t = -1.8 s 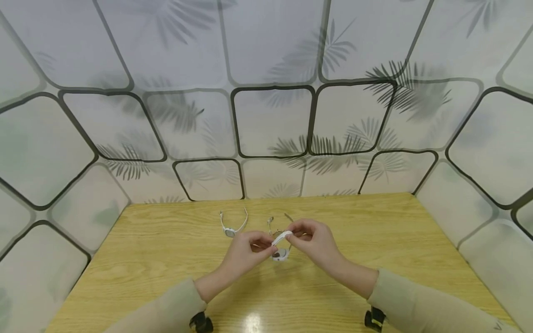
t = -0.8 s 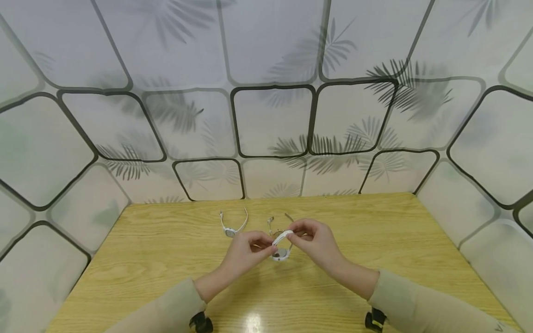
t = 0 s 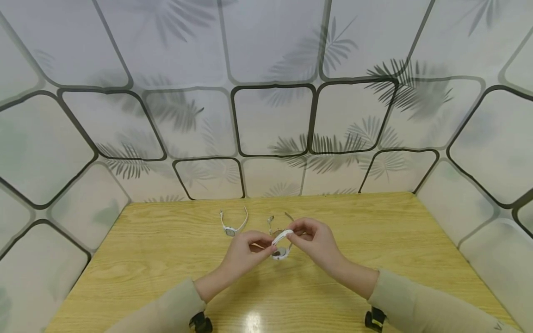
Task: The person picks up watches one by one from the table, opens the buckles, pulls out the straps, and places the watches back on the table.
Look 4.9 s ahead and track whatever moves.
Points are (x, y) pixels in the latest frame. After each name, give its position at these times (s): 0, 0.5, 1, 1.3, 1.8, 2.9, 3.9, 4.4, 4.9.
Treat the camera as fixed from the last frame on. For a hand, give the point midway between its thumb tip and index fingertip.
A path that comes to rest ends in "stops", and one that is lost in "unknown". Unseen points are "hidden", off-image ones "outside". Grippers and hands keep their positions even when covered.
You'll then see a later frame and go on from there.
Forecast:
right hand: (287, 233) (287, 233) (285, 235) (283, 238) stops

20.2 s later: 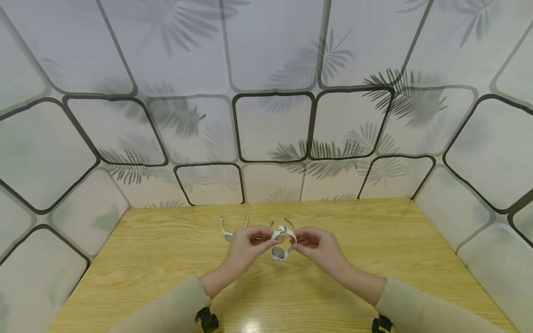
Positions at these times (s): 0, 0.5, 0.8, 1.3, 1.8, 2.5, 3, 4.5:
white wristwatch: (281, 248) (282, 249) (283, 252) (284, 249) (288, 246) (297, 242) (308, 242) (326, 248)
left hand: (277, 239) (276, 238) (276, 238) (275, 234) (276, 229) (286, 225) (298, 226) (316, 235)
right hand: (291, 241) (297, 237) (299, 235) (302, 231) (307, 229) (316, 228) (326, 228) (338, 234)

